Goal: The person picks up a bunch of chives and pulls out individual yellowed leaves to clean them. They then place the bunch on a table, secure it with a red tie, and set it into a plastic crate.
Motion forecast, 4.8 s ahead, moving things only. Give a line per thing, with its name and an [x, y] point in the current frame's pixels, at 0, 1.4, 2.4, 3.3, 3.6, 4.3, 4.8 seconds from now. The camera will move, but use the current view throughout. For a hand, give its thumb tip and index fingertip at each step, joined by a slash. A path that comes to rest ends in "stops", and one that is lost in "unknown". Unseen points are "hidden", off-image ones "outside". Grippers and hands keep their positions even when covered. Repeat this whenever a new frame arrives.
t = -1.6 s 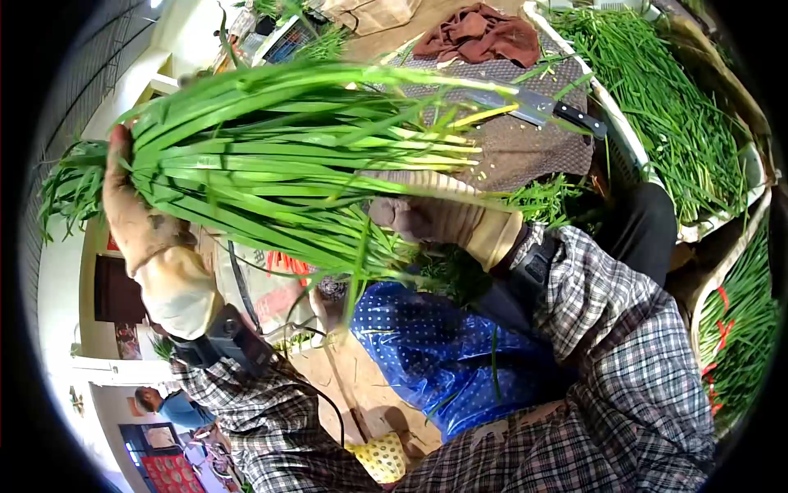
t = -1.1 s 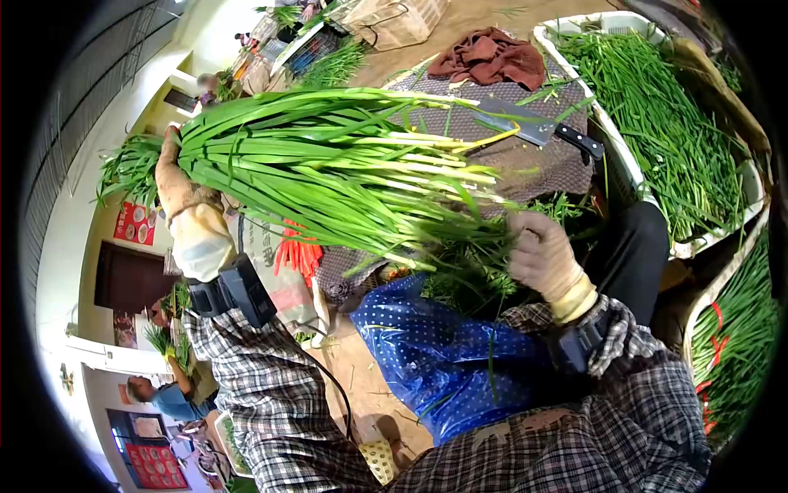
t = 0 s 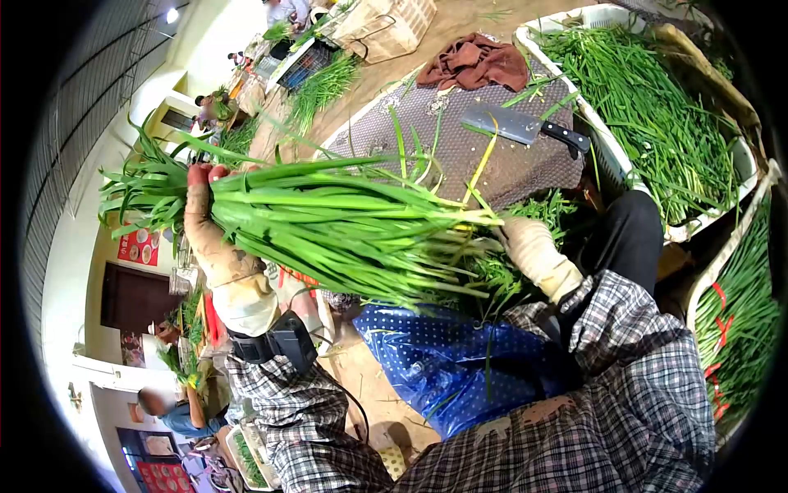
bunch of green chives: [308, 224] [301, 303] [308, 319] [330, 334] [318, 329] [304, 332] [293, 338]
left hand: [187, 170]/[204, 167] [205, 341]/[205, 316] [231, 356]/[228, 327] [242, 381]/[233, 353] [226, 379]/[217, 349] [210, 383]/[197, 360] [199, 387]/[187, 368]
right hand: [503, 230]/[506, 227] [446, 234]/[448, 227] [447, 209]/[446, 218] [481, 270]/[485, 266] [463, 277]/[461, 241] [472, 258]/[474, 220] [481, 252]/[484, 221]

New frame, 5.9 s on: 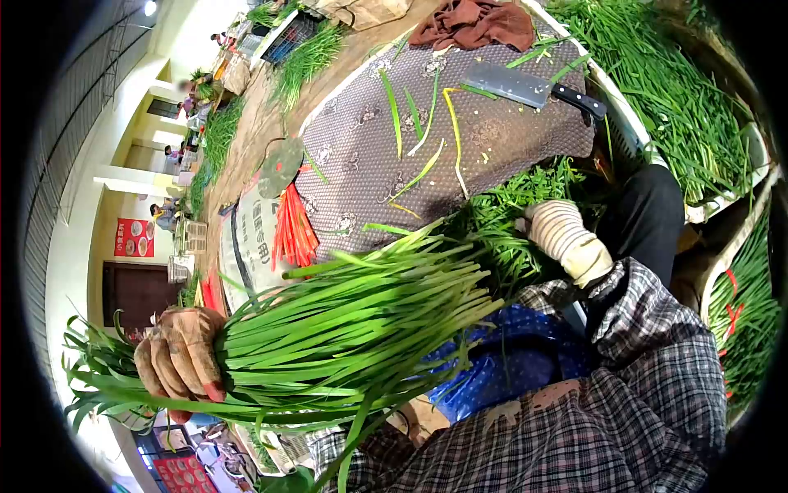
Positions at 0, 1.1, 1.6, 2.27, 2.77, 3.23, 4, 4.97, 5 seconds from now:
bunch of green chives: [289, 339] [303, 222] [320, 73] [326, 174] [283, 155] [260, 127] [278, 119] [265, 146] [261, 148]
left hand: [187, 414]/[177, 395] [180, 176]/[190, 166] [307, 58]/[314, 50] [209, 93]/[219, 88] [172, 109]/[183, 102] [154, 60]/[168, 52] [153, 97]/[163, 95] [132, 140]/[148, 129] [132, 144]/[148, 132]
right hand: [514, 221]/[531, 221] [455, 236]/[431, 243] [545, 246]/[541, 219] [512, 206]/[485, 204] [514, 249]/[520, 226] [417, 179]/[399, 137] [376, 152]/[341, 159] [426, 199]/[410, 185] [437, 195]/[424, 179]

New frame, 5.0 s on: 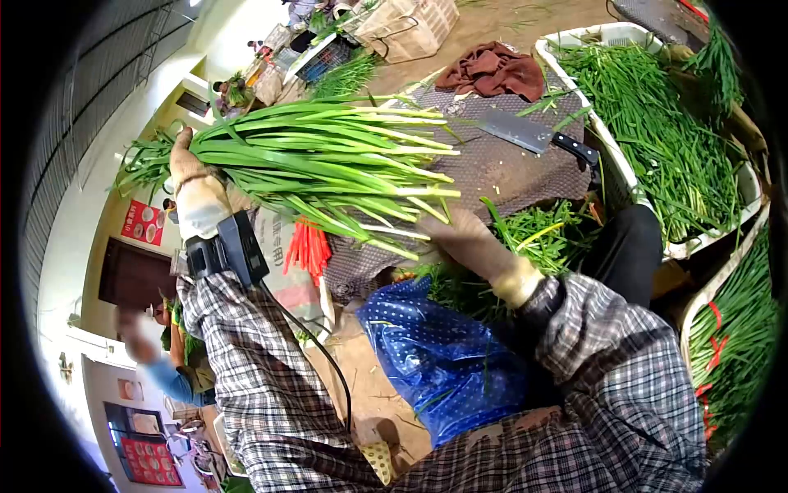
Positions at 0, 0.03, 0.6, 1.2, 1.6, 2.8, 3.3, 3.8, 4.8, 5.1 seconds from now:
bunch of green chives: [302, 158] [298, 158] [288, 176] [293, 190] [300, 171] [339, 198] [322, 199] [292, 236] [322, 270] [348, 309]
left hand: [186, 124]/[201, 119] [185, 128]/[201, 122] [174, 151]/[192, 142] [175, 152]/[197, 142] [172, 143]/[192, 134] [230, 149]/[247, 142] [200, 152]/[218, 147] [176, 209]/[187, 202] [183, 254]/[196, 241] [238, 316]/[245, 299]
right hand: [433, 219]/[422, 207] [443, 218]/[433, 204] [450, 242]/[443, 210] [493, 266]/[495, 253] [441, 187]/[456, 163] [517, 278]/[526, 267] [446, 196]/[448, 213] [546, 253]/[540, 242] [439, 229]/[417, 207] [529, 215]/[531, 200]

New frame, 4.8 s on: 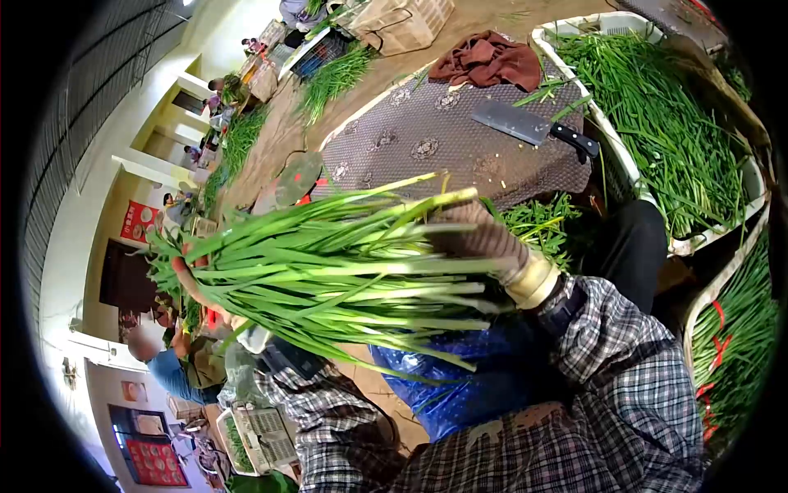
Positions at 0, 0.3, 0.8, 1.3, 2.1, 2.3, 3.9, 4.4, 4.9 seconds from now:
bunch of green chives: [314, 271] [342, 309] [336, 324] [340, 328] [338, 313] [339, 312] [309, 289] [296, 191] [315, 181]
left hand: [174, 260]/[186, 247] [232, 319]/[238, 303] [241, 327]/[250, 313] [248, 327]/[262, 308] [250, 314]/[268, 290] [248, 312]/[262, 294] [219, 266]/[235, 255] [206, 146]/[218, 139] [235, 122]/[250, 113]
right hand: [432, 228]/[407, 206] [527, 210]/[529, 194] [417, 296]/[426, 272] [394, 291]/[394, 284] [399, 289]/[407, 276] [396, 285]/[392, 274] [348, 279]/[344, 270] [439, 246]/[441, 230] [414, 219]/[402, 219]

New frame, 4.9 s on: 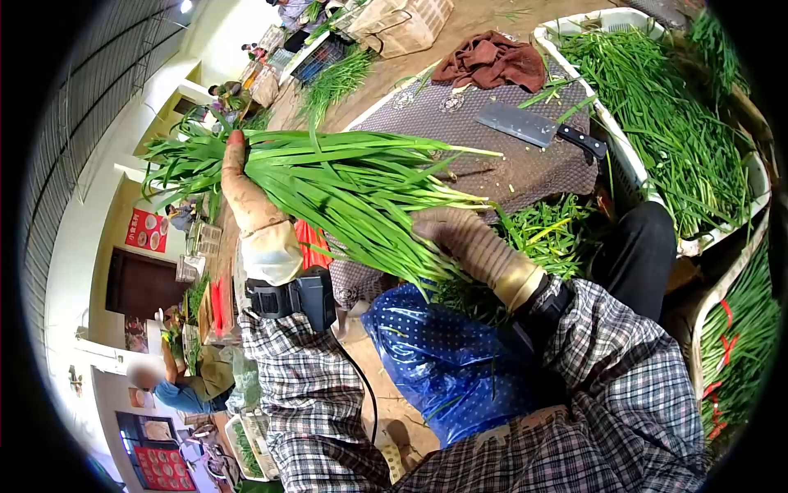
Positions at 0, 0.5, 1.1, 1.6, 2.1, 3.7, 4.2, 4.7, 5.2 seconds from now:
bunch of green chives: [320, 191] [321, 201] [325, 205] [331, 201] [325, 195] [291, 152] [299, 143] [303, 162] [284, 175]
left hand: [236, 133]/[251, 123] [231, 143]/[248, 138] [232, 152]/[243, 146] [233, 152]/[247, 143] [236, 150]/[253, 140] [191, 119]/[190, 118] [204, 108]/[213, 101] [197, 110]/[215, 110] [180, 135]/[200, 129]
right hand: [422, 227]/[410, 227] [475, 203]/[453, 205] [535, 261]/[537, 250] [457, 232]/[460, 225] [406, 229]/[403, 242] [431, 189]/[429, 173] [425, 231]/[412, 225] [454, 229]/[449, 218] [499, 266]/[500, 255]

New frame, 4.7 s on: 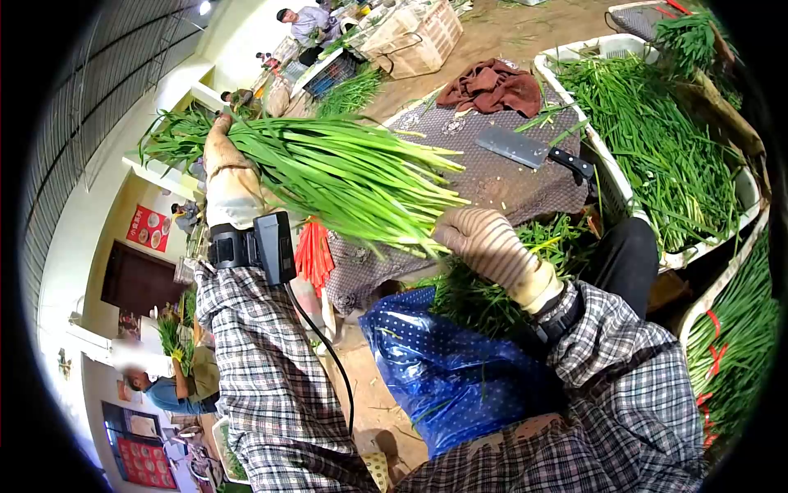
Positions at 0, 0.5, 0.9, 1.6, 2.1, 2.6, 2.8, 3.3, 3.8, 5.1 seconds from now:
bunch of green chives: [314, 170] [297, 179] [313, 190] [303, 179] [339, 243] [418, 316] [420, 313] [442, 307] [424, 322] [277, 340]
left hand: [222, 112]/[238, 114] [207, 132]/[225, 129] [203, 136]/[216, 127] [224, 114]/[238, 112] [286, 240]/[303, 220] [340, 383]/[350, 351] [315, 281]/[335, 278] [454, 298]/[445, 263] [436, 329]/[416, 272] [272, 338]/[288, 317]
right hand: [446, 235]/[443, 225] [486, 269]/[488, 261] [447, 193]/[434, 193] [505, 266]/[503, 252] [469, 239]/[432, 246] [479, 237]/[445, 247] [474, 236]/[448, 242] [464, 251]/[449, 248] [421, 262]/[420, 240] [363, 237]/[369, 243]

